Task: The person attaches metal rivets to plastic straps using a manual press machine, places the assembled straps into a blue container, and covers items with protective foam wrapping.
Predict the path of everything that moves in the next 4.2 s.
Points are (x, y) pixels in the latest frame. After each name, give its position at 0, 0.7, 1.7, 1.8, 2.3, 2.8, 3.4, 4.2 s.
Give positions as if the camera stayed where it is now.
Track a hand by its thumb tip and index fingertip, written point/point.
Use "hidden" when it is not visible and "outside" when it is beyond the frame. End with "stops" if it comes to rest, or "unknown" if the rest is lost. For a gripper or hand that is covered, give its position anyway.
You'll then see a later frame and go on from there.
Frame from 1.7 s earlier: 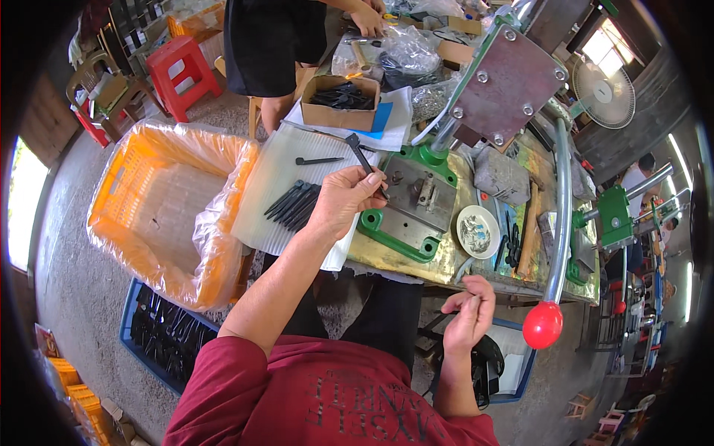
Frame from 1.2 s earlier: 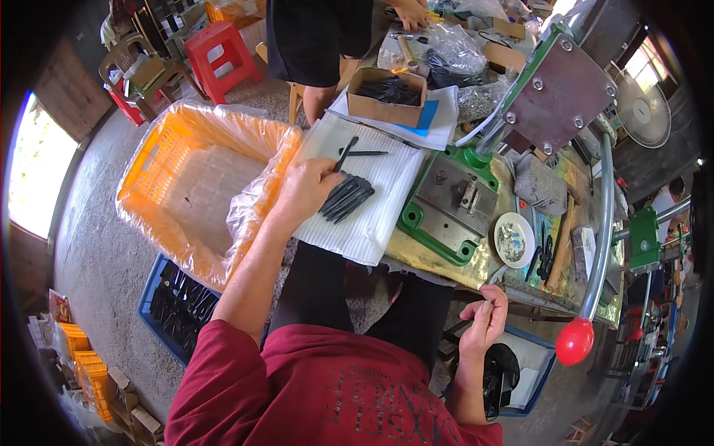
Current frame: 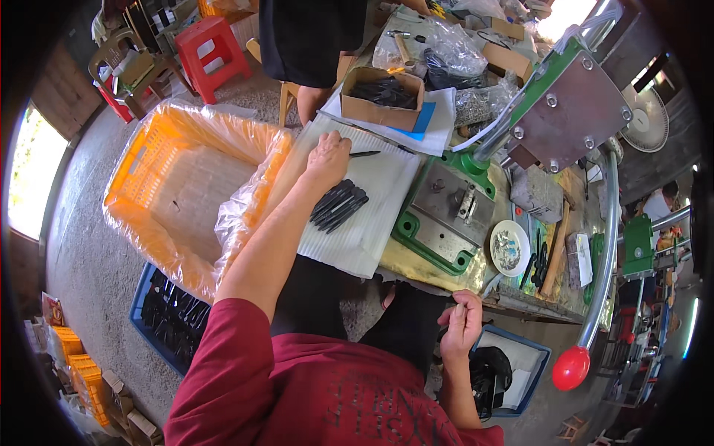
black plastic strap: (357, 154) (419, 271) (421, 261) (420, 260) (417, 260) (416, 262) (423, 264) (425, 275)
small metal rivet: hidden hidden hidden hidden hidden (509, 249) (503, 262) (465, 287)
left hand: (348, 159)/(345, 151) (393, 266)/(399, 255) (423, 272)/(426, 271) (420, 270)/(424, 270) (415, 270)/(419, 270) (416, 271)/(418, 273) (423, 274)/(427, 271) (427, 286)/(431, 280)
right hand: (461, 303)/(457, 297) (445, 280)/(445, 270) (487, 283)/(487, 281) (511, 268)/(512, 267) (505, 253)/(509, 253) (514, 253)/(516, 252) (503, 268)/(507, 260) (479, 284)/(477, 282)

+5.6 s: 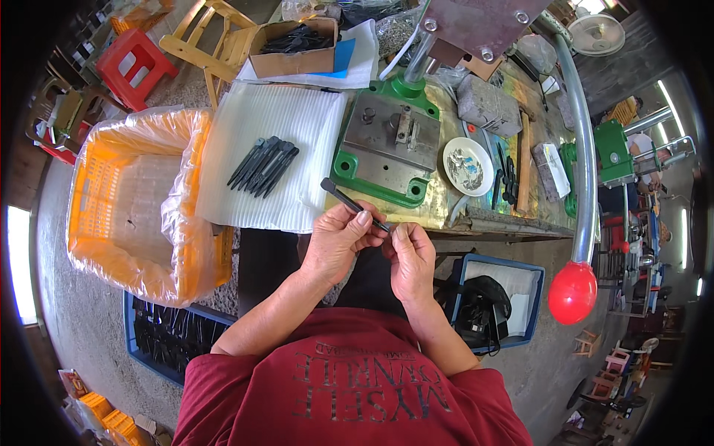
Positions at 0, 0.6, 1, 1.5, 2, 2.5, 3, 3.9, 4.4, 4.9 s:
black plastic strap: (356, 206) (358, 214) (349, 206) (348, 199) (363, 120) (382, 103) (392, 104) (407, 106) stops
press lever with red knob: (587, 178) (587, 178) (587, 178) (587, 178) (587, 178) (587, 178) (587, 178) (594, 159) (589, 163) (596, 156)
left hand: (365, 213)/(373, 208) (376, 224)/(378, 219) (363, 212)/(368, 209) (364, 206)/(367, 201) (373, 126)/(378, 125) (390, 108)/(390, 106) (395, 111)/(394, 110) (408, 115)/(403, 108) stops
right hand: (402, 227)/(398, 236) (399, 224)/(394, 233) (392, 229)/(389, 233) (388, 217)/(388, 224) (404, 219)/(398, 225) (417, 231)/(412, 238) (422, 232)/(415, 237) (539, 340)/(564, 271) (571, 299)/(565, 265) (611, 281)/(584, 270)

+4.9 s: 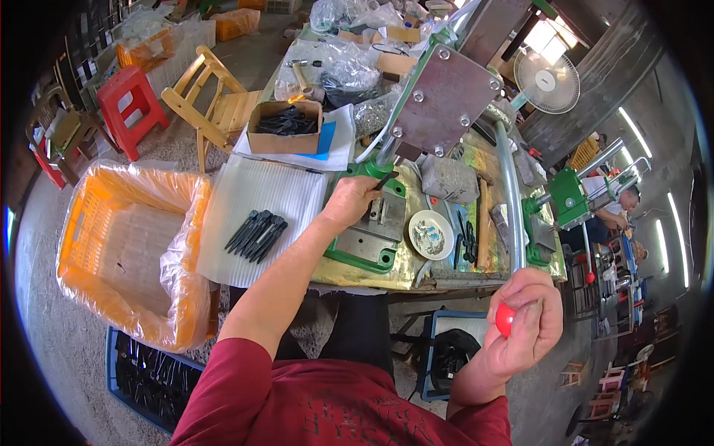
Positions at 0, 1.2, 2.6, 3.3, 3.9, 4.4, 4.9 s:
black plastic strap: (378, 186) (377, 182) (264, 211) hidden hidden hidden hidden
bundle of black plastic straps: (257, 235) (257, 235) (257, 235) (263, 232) (264, 228) (264, 222) (266, 218)
left hand: (380, 193)/(376, 188) (378, 189)/(374, 186) (266, 234)/(258, 225) (263, 237)/(250, 228) (278, 238)/(260, 213) (270, 234)/(261, 212) (265, 230)/(259, 211)
right hand: (534, 302)/(514, 299) (524, 337)/(533, 283) (382, 309)/(377, 306) (379, 312)/(372, 309) (372, 312)/(368, 310) (368, 315)/(365, 313) (355, 311)/(351, 311)

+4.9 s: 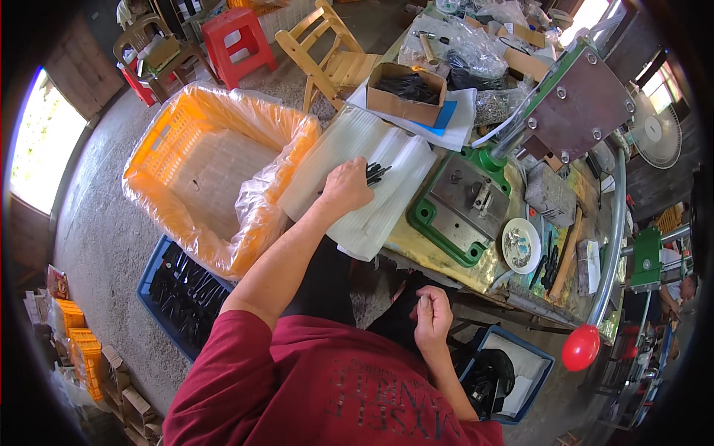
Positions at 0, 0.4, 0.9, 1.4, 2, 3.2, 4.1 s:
bundle of black plastic straps: (367, 175) (364, 171) (361, 168) (361, 170) (366, 167) (296, 135) (285, 177)
white ribbed foam sheet: (360, 184) (364, 186) (358, 168) (367, 185) (365, 187) (364, 180) (363, 176)
left hand: (361, 187)/(360, 167) (362, 184)/(361, 165) (366, 183)/(360, 167) (362, 186)/(361, 164) (360, 185)/(363, 160) (312, 134)/(304, 114) (342, 168)/(328, 138)
right hand: (424, 296)/(421, 295) (418, 271)/(418, 270) (380, 205)/(384, 184) (376, 212)/(381, 201) (376, 213)/(381, 200) (396, 205)/(392, 188) (373, 193)/(372, 180)

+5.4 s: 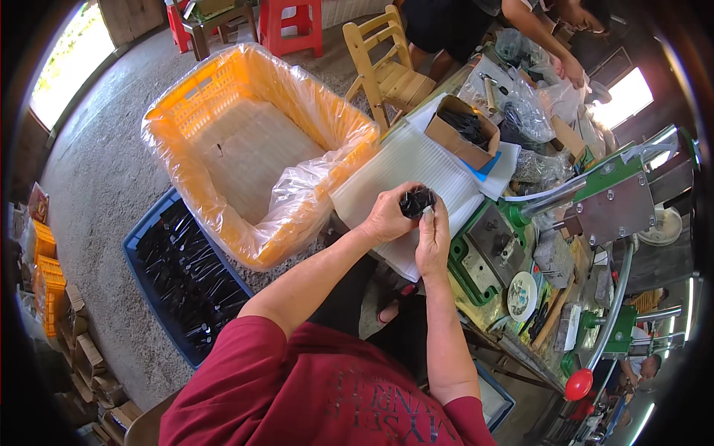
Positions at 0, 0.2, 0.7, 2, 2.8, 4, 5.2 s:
bundle of black plastic straps: (416, 203) (415, 201) (412, 169) (201, 240) (214, 279) (228, 315) (233, 315)
left hand: (426, 215)/(423, 186) (417, 210)/(417, 187) (418, 178)/(408, 160) (217, 241)/(211, 230) (221, 276)/(215, 267) (213, 301)/(219, 297) (233, 319)/(227, 306)
right hand: (429, 210)/(430, 193) (429, 214)/(432, 196) (417, 234)/(420, 214) (233, 265)/(229, 222) (219, 303)/(217, 257) (248, 310)/(227, 301) (247, 302)/(241, 298)

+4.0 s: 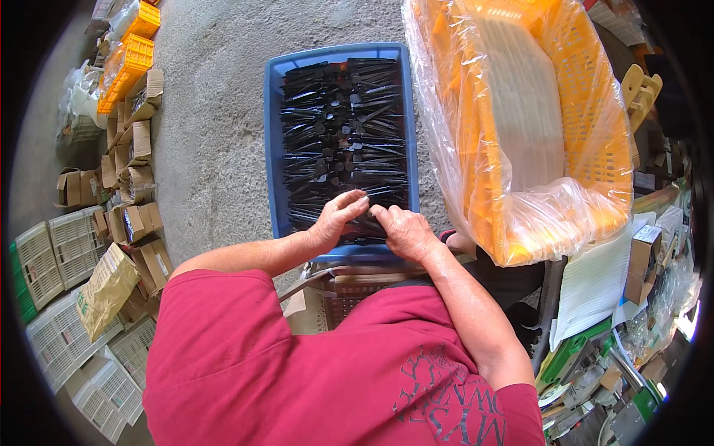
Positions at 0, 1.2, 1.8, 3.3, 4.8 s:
white foam sheet: (522, 100) (522, 100) (522, 100) (515, 107) (537, 81)
left hand: (365, 201)/(365, 194) (366, 229)/(370, 211) (372, 226)/(377, 214) (504, 125)/(521, 118) (512, 47)/(522, 47)
right hand: (390, 230)/(377, 208) (403, 231)/(401, 222) (418, 240)/(417, 230) (433, 261)/(434, 248) (440, 255)/(440, 242)

